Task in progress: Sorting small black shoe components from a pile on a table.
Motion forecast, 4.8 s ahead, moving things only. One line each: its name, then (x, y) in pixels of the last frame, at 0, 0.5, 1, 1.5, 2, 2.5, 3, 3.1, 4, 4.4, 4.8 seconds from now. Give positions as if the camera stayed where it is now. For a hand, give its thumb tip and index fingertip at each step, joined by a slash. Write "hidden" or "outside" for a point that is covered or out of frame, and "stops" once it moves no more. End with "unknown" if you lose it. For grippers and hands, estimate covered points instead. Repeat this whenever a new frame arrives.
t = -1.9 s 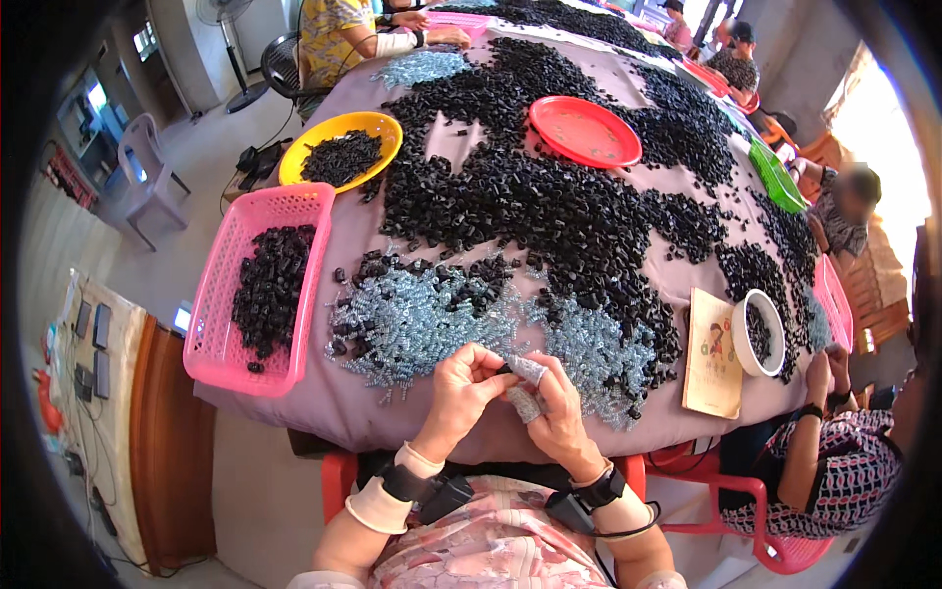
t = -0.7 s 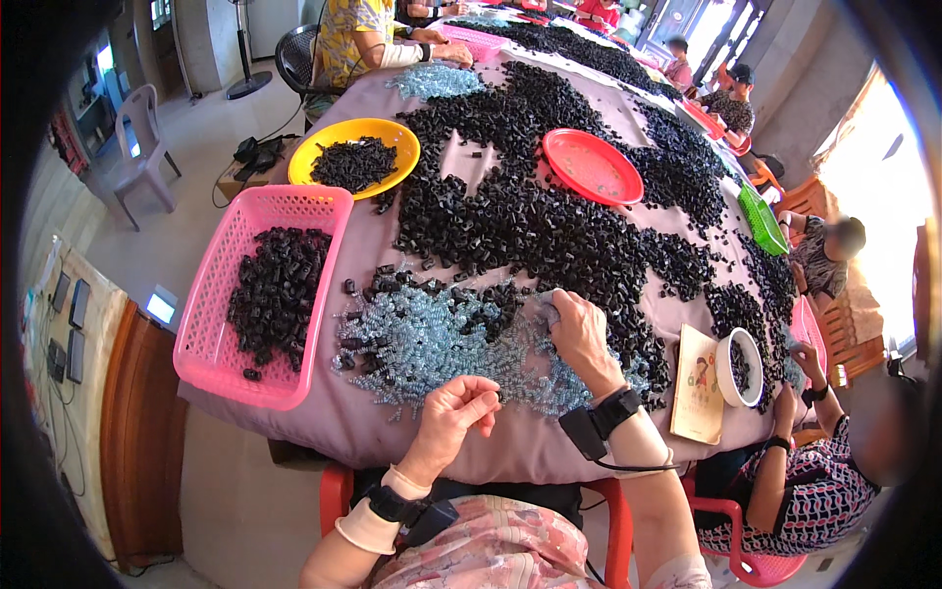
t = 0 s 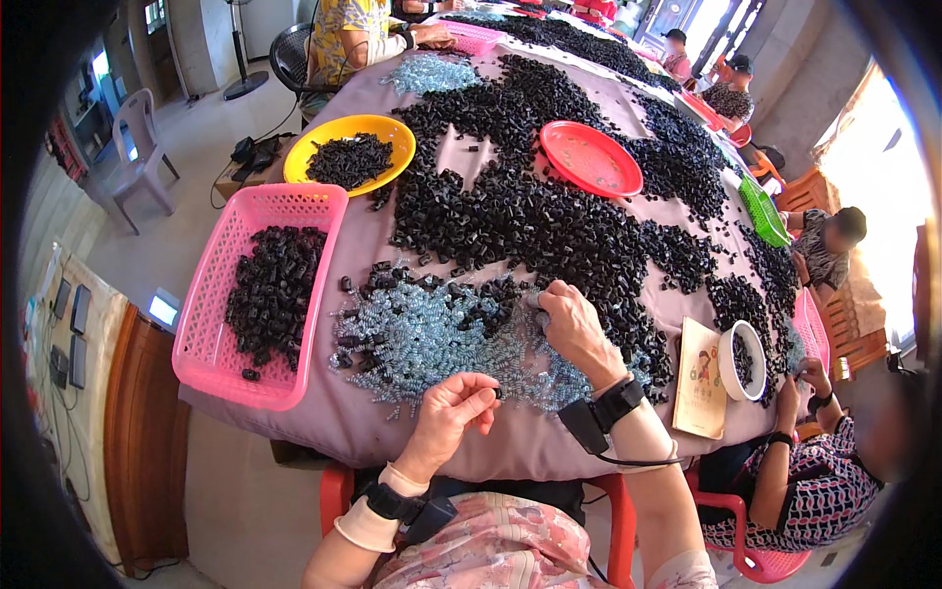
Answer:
small black plastic component: (497, 393) (498, 393) (503, 394) (517, 399) (513, 399) (512, 398) (516, 400) stops
left hand: (488, 390)/(495, 385) (487, 393)/(496, 385) (493, 389)/(503, 382) (506, 391)/(509, 390) (505, 394)/(511, 393) (504, 393)/(514, 385) (509, 396)/(519, 390) (510, 396)/(517, 389) (510, 407)/(499, 390) stops
right hand: (551, 313)/(544, 309) (561, 315)/(554, 304) (527, 410)/(530, 389) (527, 419)/(532, 394) (520, 416)/(527, 395) (533, 413)/(533, 390) (522, 414)/(524, 392) (520, 415)/(525, 391) (498, 434)/(508, 396) (503, 425)/(519, 393) (504, 422)/(528, 406)

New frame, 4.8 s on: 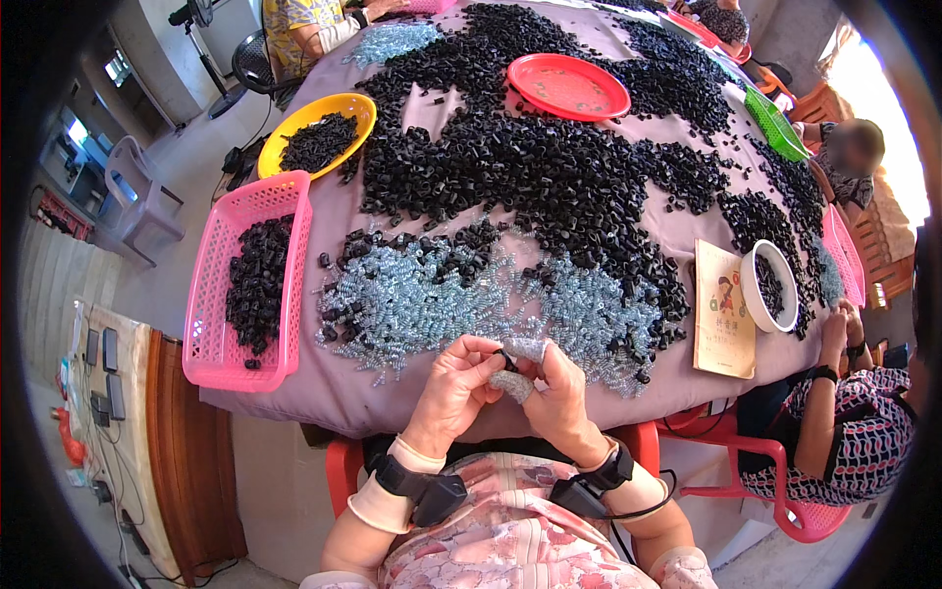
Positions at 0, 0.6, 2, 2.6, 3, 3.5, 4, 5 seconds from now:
right hand: (496, 377)/(520, 357) (493, 382)/(514, 354) (506, 372)/(514, 353) (498, 377)/(509, 348) (490, 388)/(495, 347) stops

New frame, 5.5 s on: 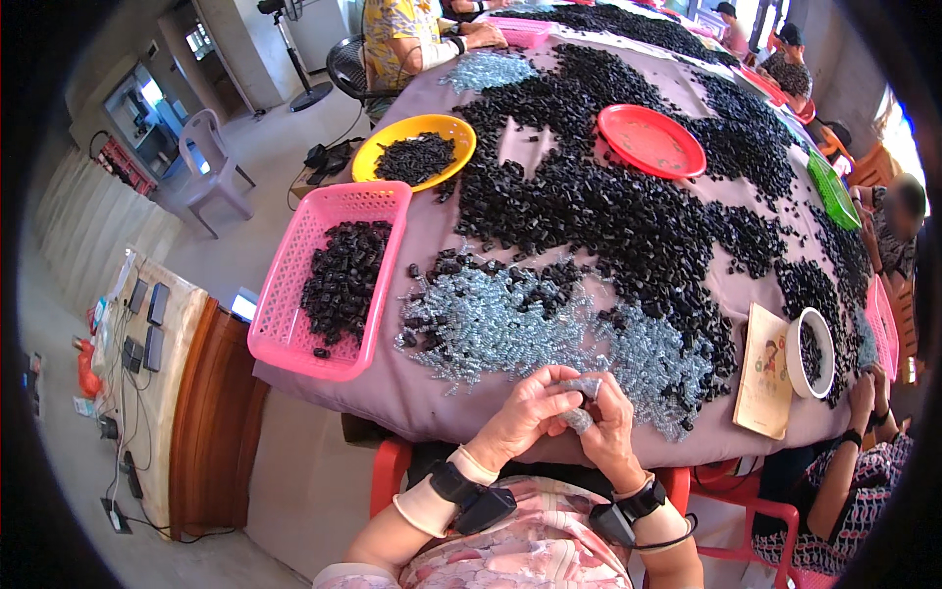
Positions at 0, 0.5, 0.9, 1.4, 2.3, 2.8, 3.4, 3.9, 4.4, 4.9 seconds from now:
small black plastic component: hidden hidden hidden hidden hidden hidden (615, 322) (600, 363) (598, 375) (585, 373)
left hand: (571, 390)/(575, 374) (556, 376)/(571, 371) (559, 378)/(574, 374) (415, 285)/(423, 284) (568, 384)/(571, 379) (587, 364)/(591, 361) (620, 333)/(620, 318) (596, 363)/(604, 360) (594, 373)/(600, 373) (574, 366)/(582, 367)
right hand: (563, 409)/(570, 387) (554, 406)/(570, 374) (562, 407)/(573, 381) (575, 402)/(583, 374) (596, 392)/(597, 374) (595, 391)/(603, 377) (613, 381)/(621, 364) (618, 389)/(621, 358) (611, 391)/(614, 364) (584, 408)/(580, 371)

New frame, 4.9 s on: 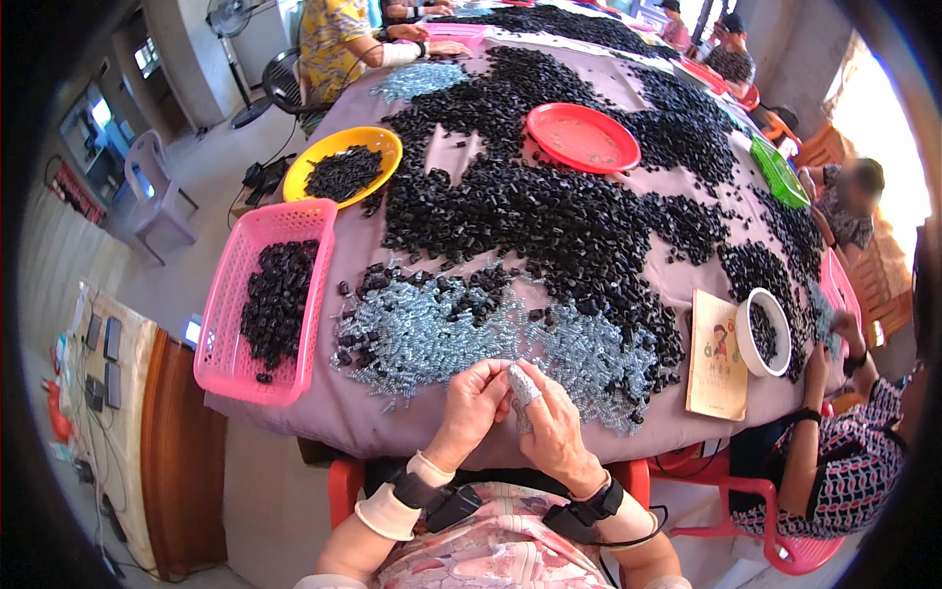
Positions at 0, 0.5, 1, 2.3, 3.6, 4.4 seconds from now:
small black plastic component: (521, 377) (507, 377) (493, 376) (496, 379) (499, 385) (500, 388)
left hand: (509, 371)/(519, 371) (505, 369)/(515, 371) (485, 373)/(495, 371) (487, 380)/(496, 370) (490, 381)/(503, 373) (492, 384)/(503, 376)
right hand: (525, 412)/(515, 376) (519, 412)/(505, 370) (558, 335)/(543, 316) (565, 307)/(557, 299) (546, 392)/(544, 377) (510, 404)/(515, 382)

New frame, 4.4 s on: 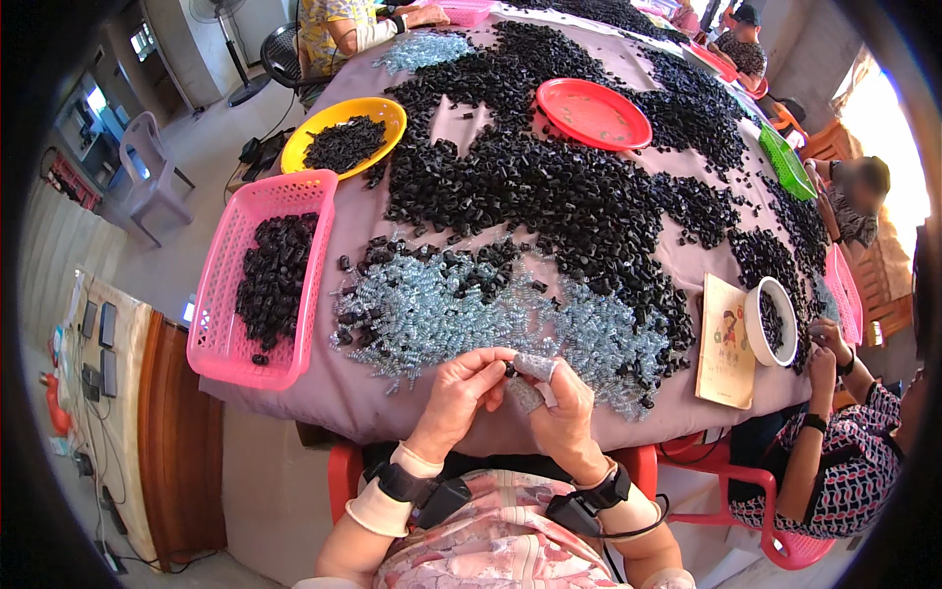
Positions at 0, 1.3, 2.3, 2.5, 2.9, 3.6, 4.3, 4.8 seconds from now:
right hand: (519, 387)/(526, 363) (500, 394)/(513, 371) (504, 390)/(524, 365) (507, 388)/(527, 365) (503, 392)/(519, 366) (495, 406)/(504, 367) (499, 399)/(505, 368) (505, 392)/(510, 371)

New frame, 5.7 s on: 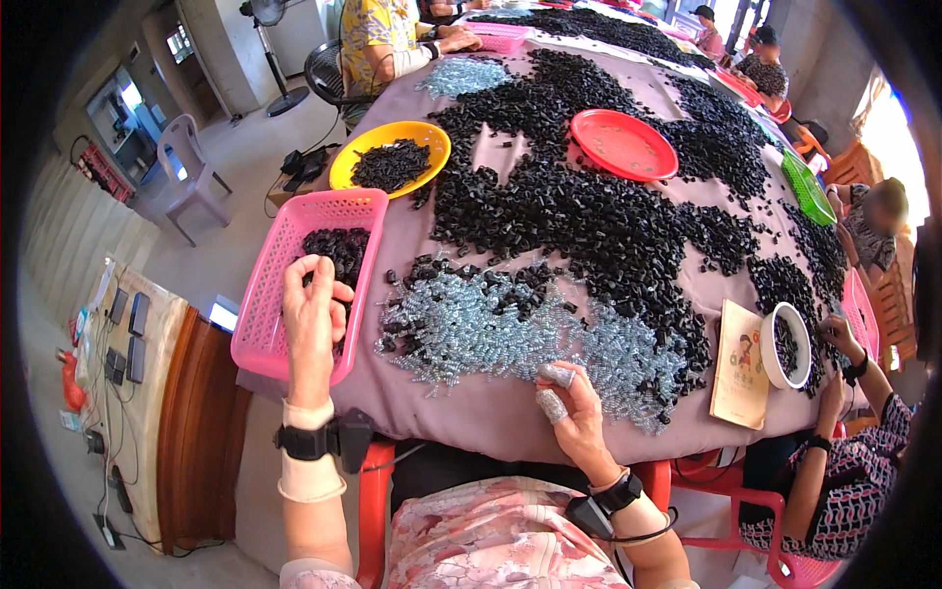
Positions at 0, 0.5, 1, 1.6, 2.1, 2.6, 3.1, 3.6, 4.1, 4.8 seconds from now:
left hand: (325, 259)/(330, 263) (542, 396)/(543, 389) (553, 393)/(559, 389) (549, 393)/(554, 387) (561, 378)/(563, 371) (574, 356)/(573, 360) (576, 357)/(571, 367) (538, 304)/(528, 292) (540, 307)/(533, 295) (563, 381)/(570, 367)
right hand: (541, 396)/(544, 374) (588, 377)/(586, 358) (579, 385)/(575, 369) (577, 387)/(575, 380) (573, 384)/(576, 374) (587, 379)/(591, 359) (583, 379)/(589, 360) (587, 379)/(586, 361) (579, 386)/(583, 367) (586, 386)/(588, 363)

